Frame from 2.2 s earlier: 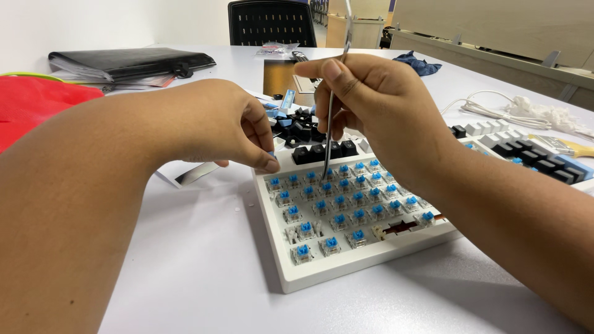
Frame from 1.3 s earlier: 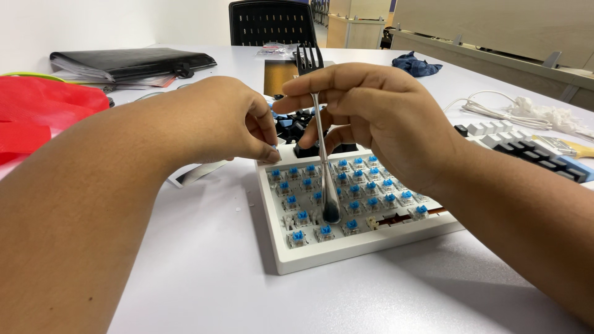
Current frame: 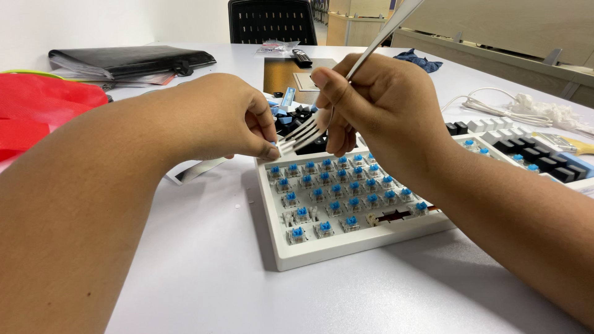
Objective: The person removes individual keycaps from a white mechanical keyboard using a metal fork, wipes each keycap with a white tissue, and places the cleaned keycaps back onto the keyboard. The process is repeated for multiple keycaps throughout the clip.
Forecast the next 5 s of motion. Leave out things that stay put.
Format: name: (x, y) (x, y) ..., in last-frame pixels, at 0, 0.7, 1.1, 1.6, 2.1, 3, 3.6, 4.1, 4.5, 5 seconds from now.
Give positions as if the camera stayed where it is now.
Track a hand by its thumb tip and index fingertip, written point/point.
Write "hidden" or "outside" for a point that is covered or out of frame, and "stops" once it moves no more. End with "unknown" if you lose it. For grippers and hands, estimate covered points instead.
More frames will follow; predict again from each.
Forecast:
metal fork: (353, 72) (348, 72) (325, 84) (275, 70) (282, 73) (286, 77) (334, 97) (339, 123) (341, 136) (319, 153)
light blue keycap: (274, 146) (274, 146) (274, 146) (268, 151) (266, 148) (264, 148) (265, 145) (275, 120) (296, 122) (340, 157)
left hand: (277, 162)/(265, 149) (274, 165)/(262, 156) (276, 166)/(258, 153) (268, 170)/(258, 155) (264, 163)/(254, 149) (269, 161)/(256, 147) (268, 162)/(255, 145) (281, 135)/(263, 114) (304, 137)/(286, 119) (352, 176)/(340, 153)
right hand: (322, 75)/(325, 107) (315, 92)/(308, 104) (288, 110)/(293, 117) (276, 100)/(286, 114) (274, 90)/(288, 112) (275, 105)/(292, 133) (324, 87)/(316, 126) (351, 104)/(347, 115) (374, 99)/(379, 108) (383, 105)/(400, 110)

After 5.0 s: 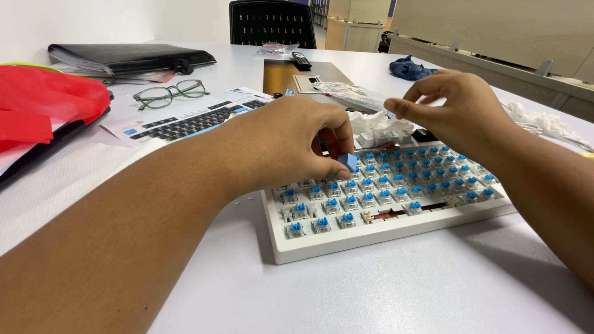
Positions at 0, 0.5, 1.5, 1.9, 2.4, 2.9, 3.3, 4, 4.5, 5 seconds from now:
light blue keycap: (348, 162) (351, 145) hidden hidden (345, 120) (353, 121) (347, 115) hidden hidden hidden
crumpled white tissue: (377, 126) (377, 126) (354, 139) (357, 140) (350, 144) (358, 141) (345, 141) (366, 134) (356, 135) (366, 137)
left hand: (358, 182)/(346, 158) (358, 164)/(353, 141) (342, 125)/(348, 105) (350, 132)/(354, 113) (345, 125)/(349, 106) (351, 127)/(354, 107) (350, 119)/(357, 100) (364, 132)/(360, 102) (351, 101)/(347, 91) (364, 102)/(357, 101)
right hand: (388, 110)/(404, 115) (380, 122)/(389, 124) (362, 129)/(357, 107) (365, 121)/(360, 127) (361, 123)/(354, 127) (371, 113)/(361, 120) (363, 121)/(353, 132) (373, 102)/(356, 121) (368, 125)/(358, 105) (379, 118)/(371, 114)

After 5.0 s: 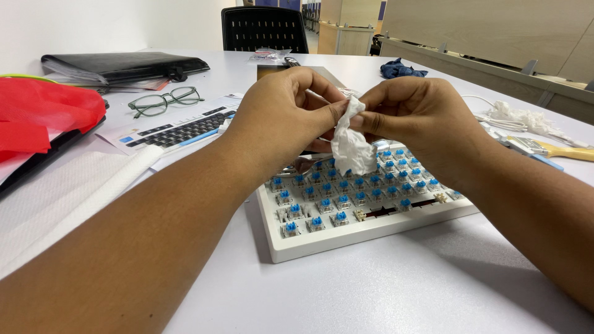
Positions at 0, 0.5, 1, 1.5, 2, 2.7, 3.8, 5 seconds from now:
light blue keycap: hidden (346, 107) hidden hidden hidden hidden hidden (326, 153)
crumpled white tissue: (352, 138) (363, 128) (345, 141) (356, 124) (338, 125) (351, 123) (342, 178) (352, 172)
left hand: (346, 104)/(341, 104) (351, 120)/(340, 105) (339, 123)/(337, 121) (346, 102)/(341, 123) (337, 100)/(324, 106) (338, 118)/(322, 122) (325, 164)/(318, 153) (330, 163)/(324, 152)
right hand: (362, 120)/(356, 116) (369, 111)/(358, 101) (358, 136)/(358, 123) (364, 114)/(357, 109) (350, 141)/(334, 104) (351, 117)/(336, 111) (374, 175)/(339, 155) (365, 189)/(341, 153)

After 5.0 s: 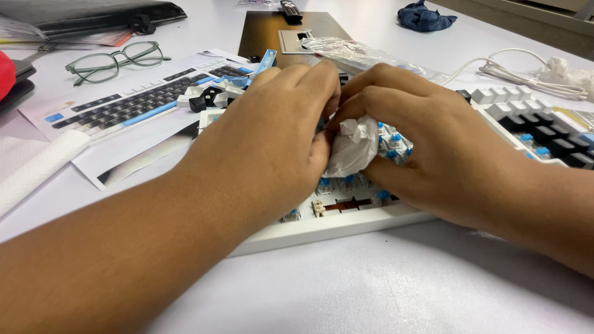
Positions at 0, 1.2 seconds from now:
light blue keycap: (322, 123) (338, 142)
crumpled white tissue: (353, 147) (375, 149)
left hand: (327, 135)/(319, 122) (346, 161)/(336, 144)
right hand: (368, 166)/(340, 124) (375, 166)/(360, 136)

